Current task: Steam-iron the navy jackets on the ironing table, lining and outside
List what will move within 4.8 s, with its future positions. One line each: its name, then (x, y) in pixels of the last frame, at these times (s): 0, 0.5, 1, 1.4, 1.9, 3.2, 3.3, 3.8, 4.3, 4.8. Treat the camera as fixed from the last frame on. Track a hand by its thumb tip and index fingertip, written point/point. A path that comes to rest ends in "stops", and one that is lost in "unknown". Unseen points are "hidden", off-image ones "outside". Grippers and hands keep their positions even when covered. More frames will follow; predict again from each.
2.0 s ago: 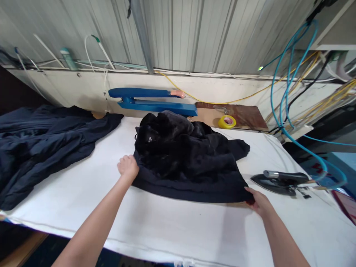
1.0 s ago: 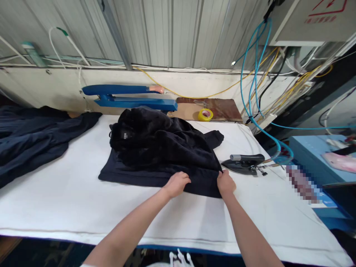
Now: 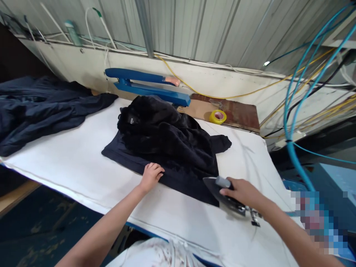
navy jacket with black fleece lining: (165, 150) (165, 150) (165, 150) (165, 150) (156, 138) (146, 137) (144, 137) (140, 136) stops
black steam iron with blue hoses: (229, 197) (212, 190) (197, 186) (178, 183) (150, 166) (115, 150) (115, 150) (116, 138) (110, 142) (114, 143)
left hand: (162, 173)/(165, 171) (141, 167)/(143, 164) (140, 166)/(139, 156) (135, 164)/(136, 153) (115, 150)/(124, 146) (118, 129)/(123, 123) (117, 127)/(123, 121) (96, 124)/(100, 118) (72, 129)/(78, 123) (86, 137)/(89, 134)
right hand: (222, 190)/(226, 187) (205, 183)/(211, 178) (189, 180)/(195, 175) (170, 179)/(178, 174) (139, 160)/(150, 157) (109, 138)/(120, 140) (109, 136)/(120, 140) (109, 124)/(122, 127) (100, 128)/(114, 131) (103, 130)/(117, 132)

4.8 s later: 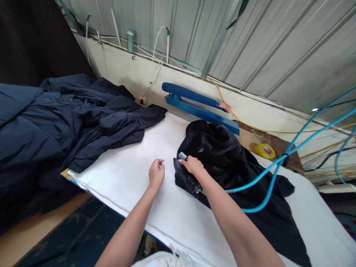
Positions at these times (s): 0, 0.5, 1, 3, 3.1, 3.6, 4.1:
navy jacket with black fleece lining: (234, 180) (234, 180) (234, 177) (218, 178) (218, 178) (218, 178) (231, 184)
black steam iron with blue hoses: (188, 175) (198, 193) (201, 194) (281, 248) (304, 262) (329, 254) (344, 243)
left hand: (162, 164)/(164, 161) (166, 166)/(167, 166) (180, 175)/(176, 173) (207, 185)/(205, 185) (229, 198)/(226, 198) (215, 215)/(221, 208) (219, 200)/(220, 202)
right hand: (179, 159)/(187, 161) (192, 179)/(199, 180) (194, 178)/(201, 180) (279, 242)/(277, 229) (304, 258)/(301, 245) (327, 241)/(329, 237) (282, 230)/(276, 225)

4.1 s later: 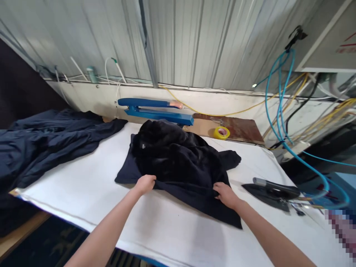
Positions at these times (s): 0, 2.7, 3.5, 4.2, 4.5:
navy jacket with black fleece lining: (178, 167) (169, 178) (181, 185) (175, 173) (176, 178)
left hand: (152, 181)/(155, 184) (143, 147)/(143, 144) (160, 152)/(155, 145) (153, 156)/(155, 149) (148, 165)/(149, 156)
right hand: (217, 195)/(213, 193) (177, 139)/(177, 138) (205, 149)/(212, 138) (203, 148)/(208, 141) (207, 167)/(212, 161)

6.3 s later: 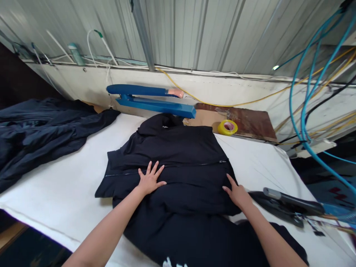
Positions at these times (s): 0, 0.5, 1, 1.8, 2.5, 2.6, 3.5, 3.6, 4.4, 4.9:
navy jacket with black fleece lining: (181, 182) (181, 182) (183, 182) (183, 181) (180, 182) (180, 182) (180, 182) (180, 182) (170, 174) (170, 177)
black steam iron with blue hoses: (283, 205) (283, 205) (283, 205) (283, 205) (280, 205) (273, 199) (220, 159) (224, 159) (149, 163) (157, 166)
left hand: (166, 182)/(164, 166) (162, 173)/(165, 166) (168, 168)/(170, 164) (182, 177)/(183, 163) (182, 182)/(182, 163) (182, 181)/(182, 162) (147, 176)/(139, 160) (140, 170)/(137, 161) (112, 164)/(109, 160) (123, 160)/(129, 156)
right hand: (226, 183)/(230, 175) (226, 167)/(220, 163) (222, 165)/(222, 163) (226, 164)/(224, 165) (274, 201)/(274, 196) unknown

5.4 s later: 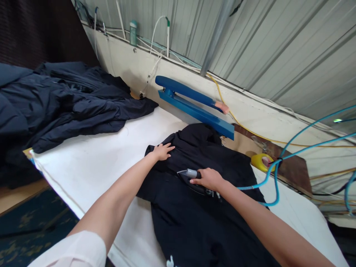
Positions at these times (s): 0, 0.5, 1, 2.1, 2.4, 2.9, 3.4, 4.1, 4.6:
navy jacket with black fleece lining: (203, 194) (198, 191) (205, 209) (199, 203) (199, 203) (199, 203) (199, 203) (200, 200) (201, 197)
black steam iron with blue hoses: (198, 183) (183, 150) (197, 196) outside (261, 201) (246, 170) (267, 199) (312, 245) (312, 245)
left hand: (171, 155)/(175, 147) (153, 155)/(153, 150) (152, 176)/(150, 167) (189, 186)/(187, 171) (188, 169)/(188, 162) (182, 160)/(182, 151) (187, 168)/(186, 158) (204, 222)/(206, 197) outside/(204, 265)
right hand: (190, 180)/(198, 176) (173, 146)/(182, 146) (191, 199)/(197, 189) (263, 251)/(267, 247) (244, 188)/(248, 190) (235, 159)/(241, 163) (255, 181)/(260, 187) unknown

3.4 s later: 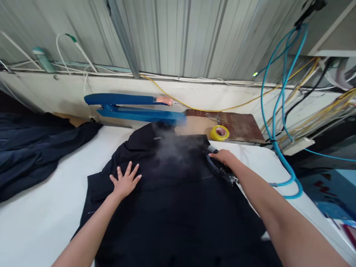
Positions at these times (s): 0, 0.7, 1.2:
navy jacket with black fleece lining: (172, 200) (170, 197) (167, 195)
black steam iron with blue hoses: (219, 165) (256, 189) (256, 189)
left hand: (140, 175)/(138, 165) (166, 222)/(166, 194) outside

